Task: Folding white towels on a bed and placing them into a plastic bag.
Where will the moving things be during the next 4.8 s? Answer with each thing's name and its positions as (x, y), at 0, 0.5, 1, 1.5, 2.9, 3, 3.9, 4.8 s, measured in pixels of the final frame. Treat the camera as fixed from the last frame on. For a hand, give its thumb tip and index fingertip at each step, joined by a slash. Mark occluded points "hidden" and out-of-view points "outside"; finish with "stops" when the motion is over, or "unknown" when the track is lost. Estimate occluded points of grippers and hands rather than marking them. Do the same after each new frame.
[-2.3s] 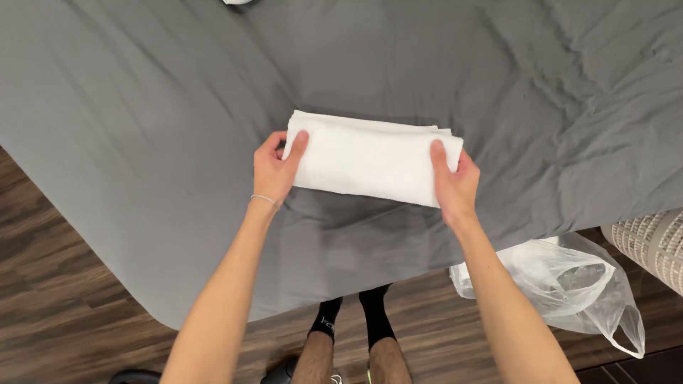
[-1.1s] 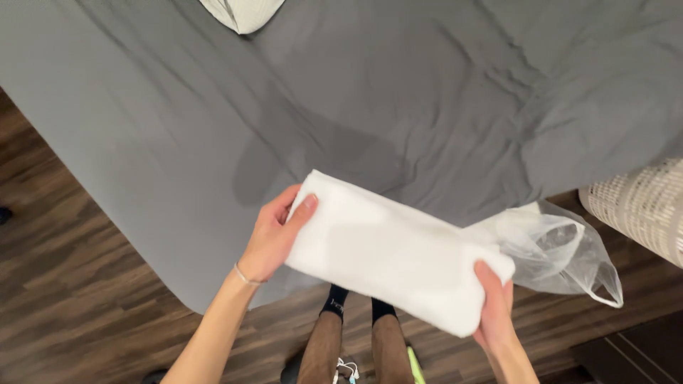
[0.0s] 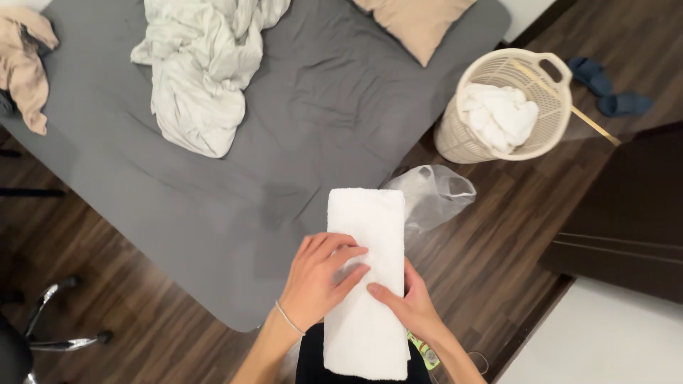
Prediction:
folded white towel: (366, 283) (418, 309) (431, 296) (409, 276) (426, 273) (427, 254) (416, 229) (410, 234)
translucent plastic bag: (429, 197) (429, 197) (429, 197) (429, 197) (420, 199) (417, 199) (418, 216) (417, 220)
left hand: (364, 270)/(363, 253) (421, 319)/(425, 314) (407, 287)/(390, 261) (427, 230)/(424, 229) (397, 265)/(398, 262) (395, 265)/(397, 264) (419, 287)/(420, 276) (405, 283)/(408, 277)
right hand: (374, 290)/(379, 260) (444, 335)/(447, 295) (463, 313)/(465, 280) (433, 280)/(431, 275) (445, 244)/(438, 259) (445, 227)/(441, 240) (425, 223)/(425, 218) (432, 215)/(431, 219)

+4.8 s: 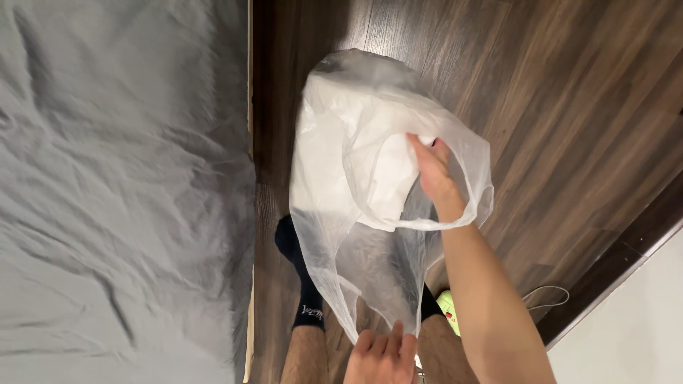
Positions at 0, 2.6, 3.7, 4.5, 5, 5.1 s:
folded white towel: (386, 171) (455, 195) hidden hidden hidden hidden
translucent plastic bag: (379, 181) (346, 220) stops
left hand: (398, 355)/(400, 346) (439, 355)/(353, 309) unknown

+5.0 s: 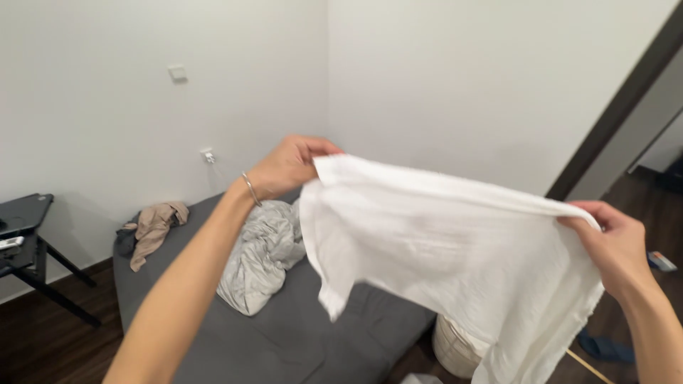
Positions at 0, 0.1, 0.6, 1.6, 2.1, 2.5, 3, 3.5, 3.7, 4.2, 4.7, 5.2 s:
large white towel: (448, 251) (438, 257) (375, 266) (306, 275) (286, 278) (335, 321) (363, 331) (362, 348) (360, 345) (357, 347) (350, 340) (308, 299)
left hand: (328, 175)/(349, 160) (332, 181)/(354, 162) (320, 145)/(330, 152) unknown
right hand: (566, 220)/(564, 213) (550, 226)/(548, 220) (497, 248)/(487, 260) unknown

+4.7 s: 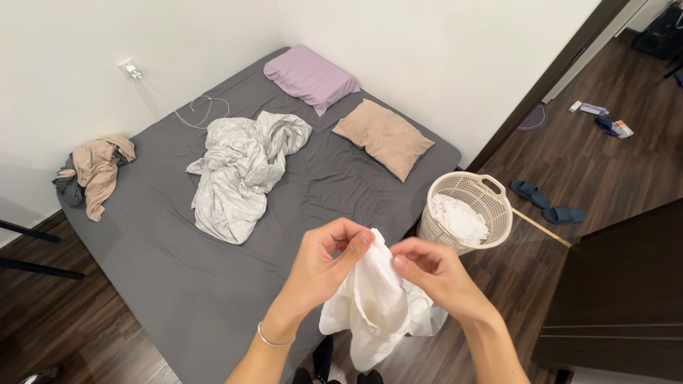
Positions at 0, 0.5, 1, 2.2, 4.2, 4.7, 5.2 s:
large white towel: (374, 299) (312, 255) (309, 225) (361, 273) (545, 271) (514, 259) (456, 220)
left hand: (369, 241)/(374, 245) (203, 152)/(205, 142) (123, 140)/(132, 139) (391, 209)/(386, 203) (372, 284)/(378, 280) (302, 208)/(305, 214) (343, 138)/(351, 135)
right hand: (394, 266)/(386, 263) (411, 314)/(425, 321) (499, 249)/(503, 243) (401, 213)/(391, 215) unknown

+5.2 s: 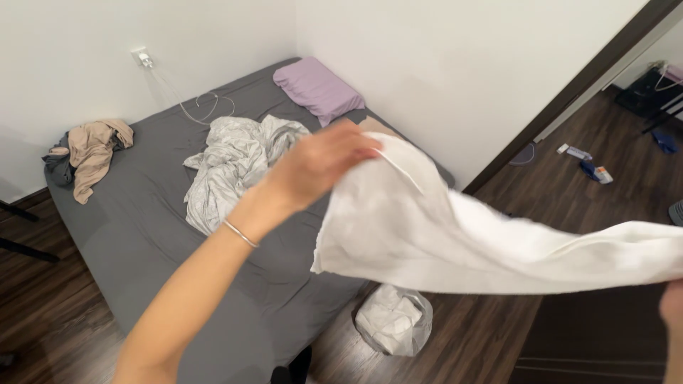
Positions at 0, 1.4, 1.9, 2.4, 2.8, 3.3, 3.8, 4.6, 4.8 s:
large white towel: (459, 243) (512, 233) (523, 269) (504, 298) (468, 300) (402, 281) (375, 273) (444, 301) (427, 310)
left hand: (371, 152)/(378, 151) (363, 261)/(361, 257) (341, 291)/(345, 287) (339, 256)/(335, 250) (319, 246)/(321, 238) (409, 254)/(421, 228) (348, 196)/(346, 190) (223, 236)/(225, 220) (192, 235)/(192, 219)
right hand: (659, 249)/(659, 236) (595, 158)/(599, 149) outside/(679, 199) outside (598, 282)/(605, 274) (425, 252)/(422, 236) (486, 265)/(482, 235) (664, 276)/(649, 265) (656, 279)/(681, 264)

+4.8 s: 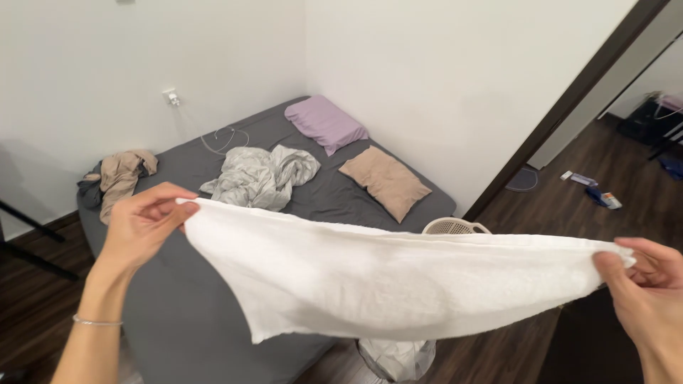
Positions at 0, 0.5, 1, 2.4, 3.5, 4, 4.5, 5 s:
large white towel: (390, 279) (282, 289) (207, 273) (296, 215) (275, 209) (282, 294) (300, 334) (269, 273)
left hand: (192, 212)/(193, 198) (84, 191)/(83, 182) (41, 187)/(40, 178) (94, 149)/(91, 141) (175, 229)/(179, 225) (211, 369)/(218, 353) outside (186, 318)/(189, 306)
right hand: (604, 257)/(623, 242) (482, 292)/(482, 269) (409, 280)/(404, 269) (530, 181)/(525, 185) (375, 190)/(371, 186) (381, 310)/(371, 302) (396, 352)/(391, 344) (368, 255)/(369, 249)

